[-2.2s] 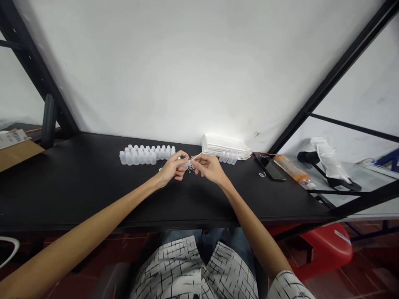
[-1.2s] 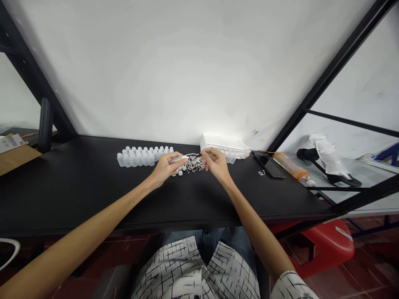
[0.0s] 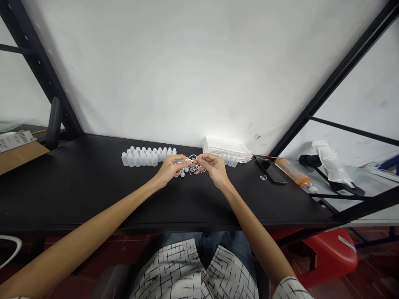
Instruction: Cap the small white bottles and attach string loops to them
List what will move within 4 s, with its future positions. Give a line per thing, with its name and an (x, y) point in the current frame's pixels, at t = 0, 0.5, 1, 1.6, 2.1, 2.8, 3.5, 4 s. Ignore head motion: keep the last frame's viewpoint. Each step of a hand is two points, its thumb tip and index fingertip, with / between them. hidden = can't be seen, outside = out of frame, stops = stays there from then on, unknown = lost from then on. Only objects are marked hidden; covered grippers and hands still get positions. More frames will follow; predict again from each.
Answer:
small translucent white bottle: (181, 162) (182, 161) (183, 163) (239, 163) (242, 162) (240, 163) stops
small translucent white bottle: hidden hidden hidden hidden hidden hidden (169, 143) (168, 152)
thin white string loop: (193, 156) (193, 156) (191, 157) (236, 152) (244, 155) (241, 155) hidden hidden
left hand: (192, 161)/(191, 166) (193, 161)/(192, 165) (192, 163)/(190, 167) (176, 152)/(174, 153) (161, 156)/(157, 154) (158, 157)/(155, 156) (167, 141)/(163, 141) (173, 141)/(171, 145)
right hand: (198, 159)/(197, 160) (197, 160)/(195, 160) (194, 161)/(193, 163) (243, 148)/(242, 149) (251, 157)/(249, 156) (246, 158)/(243, 157) (239, 152)/(236, 152) (205, 168)/(205, 169)

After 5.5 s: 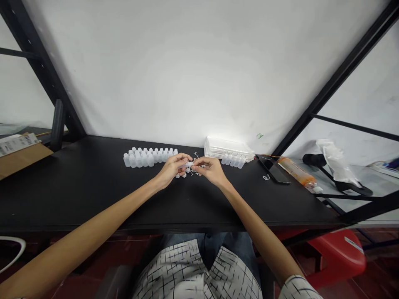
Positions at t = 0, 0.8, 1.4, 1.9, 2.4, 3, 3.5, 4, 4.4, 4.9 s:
left hand: (191, 158)/(192, 161) (191, 160)/(192, 160) (191, 161)/(193, 160) (192, 165)/(196, 161) (192, 164)/(195, 163) (192, 167)/(194, 164) (192, 165)/(195, 164) (192, 166)/(195, 164) (190, 166)/(194, 165) (188, 167)/(195, 164)
right hand: (191, 167)/(193, 167) (190, 167)/(188, 164) (195, 161)/(190, 159) (195, 164)/(192, 161) (195, 164)/(193, 161) (194, 165)/(194, 164) (195, 162)/(195, 160) (195, 165)/(192, 163) stops

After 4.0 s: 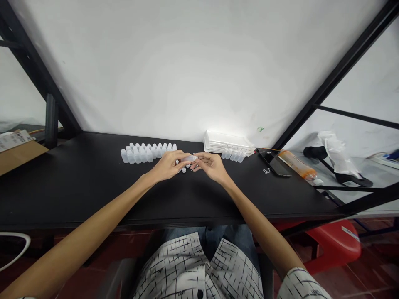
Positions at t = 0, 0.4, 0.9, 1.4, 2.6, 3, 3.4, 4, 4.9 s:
small translucent white bottle: (188, 159) (190, 159) (190, 161) (189, 160) (182, 150) (183, 157) (183, 159) stops
thin white string loop: (195, 156) (196, 157) (195, 157) (194, 157) (183, 143) (182, 148) (177, 150) hidden hidden
small white bottle cap: hidden hidden hidden hidden (188, 163) (194, 153) (190, 157) (189, 163) (189, 163)
left hand: (191, 161)/(194, 159) (190, 162)/(193, 160) (187, 162)/(195, 159) (183, 162)/(195, 160) (187, 148)/(185, 144) (189, 149)/(185, 152) (188, 148)/(184, 155) (187, 156)/(186, 158) (187, 154)/(185, 159)
right hand: (194, 160)/(192, 158) (194, 159)/(192, 158) (195, 160)/(193, 158) (195, 160)/(194, 158) (191, 161)/(188, 163) (197, 151)/(196, 153) (193, 155)/(192, 156) (190, 157)/(194, 170) (190, 160)/(192, 167)

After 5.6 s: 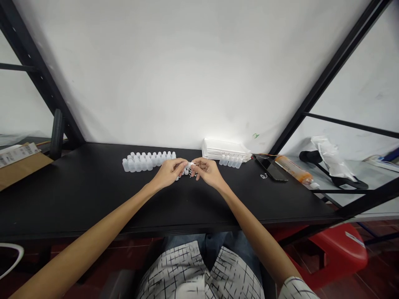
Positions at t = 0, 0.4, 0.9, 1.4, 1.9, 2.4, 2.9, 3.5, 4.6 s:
small translucent white bottle: (185, 167) (185, 166) (184, 166) (183, 164) (182, 162) (183, 163) (184, 164) hidden (243, 163)
thin white string loop: (193, 164) (196, 164) (198, 165) (198, 163) (197, 156) (195, 155) (195, 157) (248, 147) (247, 156)
small white bottle cap: (190, 165) (192, 164) (193, 164) (192, 163) (191, 160) (191, 161) (192, 162) hidden (245, 157)
left hand: (189, 163)/(189, 169) (190, 163)/(191, 168) (191, 164)/(193, 166) (190, 165)/(191, 162) (188, 160)/(189, 161) (189, 161)/(191, 162) (191, 163)/(193, 165) (183, 160)/(183, 164) (164, 157)/(164, 157)
right hand: (191, 166)/(191, 166) (191, 165)/(191, 165) (191, 167)/(191, 165) (194, 166)/(193, 164) (201, 159)/(201, 162) (199, 159)/(200, 161) (197, 161)/(198, 164) (259, 146)/(259, 147) (249, 158)/(247, 157)

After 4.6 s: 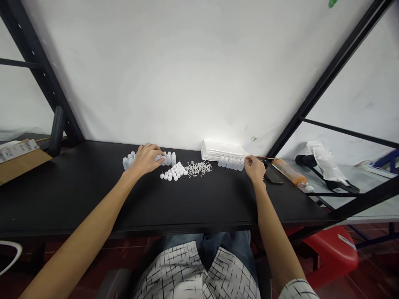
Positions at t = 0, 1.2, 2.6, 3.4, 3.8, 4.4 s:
small translucent white bottle: hidden hidden (172, 157) (175, 166) (178, 167) (182, 163)
thin white string loop: hidden hidden (208, 156) (182, 157) (183, 158) (188, 162)
left hand: (164, 157)/(164, 157) (163, 157)/(166, 157) (172, 150)/(172, 148) (176, 162)/(180, 155) (176, 164)/(182, 158) (182, 158)/(184, 160)
right hand: (246, 160)/(245, 159) (251, 157)/(249, 157) (209, 154)/(211, 155) (182, 162)/(182, 163) (182, 165)/(182, 162) (185, 163)/(185, 162)

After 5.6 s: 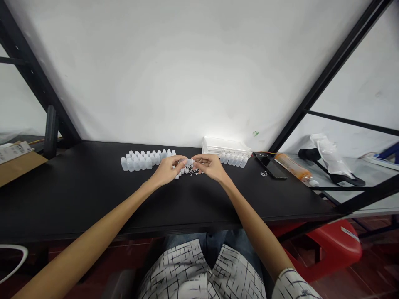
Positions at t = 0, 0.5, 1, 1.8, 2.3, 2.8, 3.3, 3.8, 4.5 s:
small translucent white bottle: (187, 163) (186, 162) (185, 165) (186, 163) (185, 165) (185, 164) (182, 161) (172, 152) (175, 160)
thin white string loop: (193, 161) (193, 161) (191, 162) (192, 161) (191, 163) (191, 162) (191, 159) (175, 147) (184, 150)
left hand: (189, 161)/(190, 162) (190, 164)/(191, 162) (190, 166)/(192, 164) (189, 164)/(191, 164) (189, 165)/(191, 164) (187, 164)/(191, 162) (182, 162)/(184, 159) (177, 151)/(177, 144) (181, 157)/(181, 156)
right hand: (192, 163)/(191, 161) (192, 162)/(191, 161) (189, 164)/(187, 163) (190, 163)/(188, 162) (190, 164)/(190, 162) (190, 163)/(191, 162) (190, 163)/(188, 153) (183, 171)/(180, 169) (177, 176)/(174, 176)

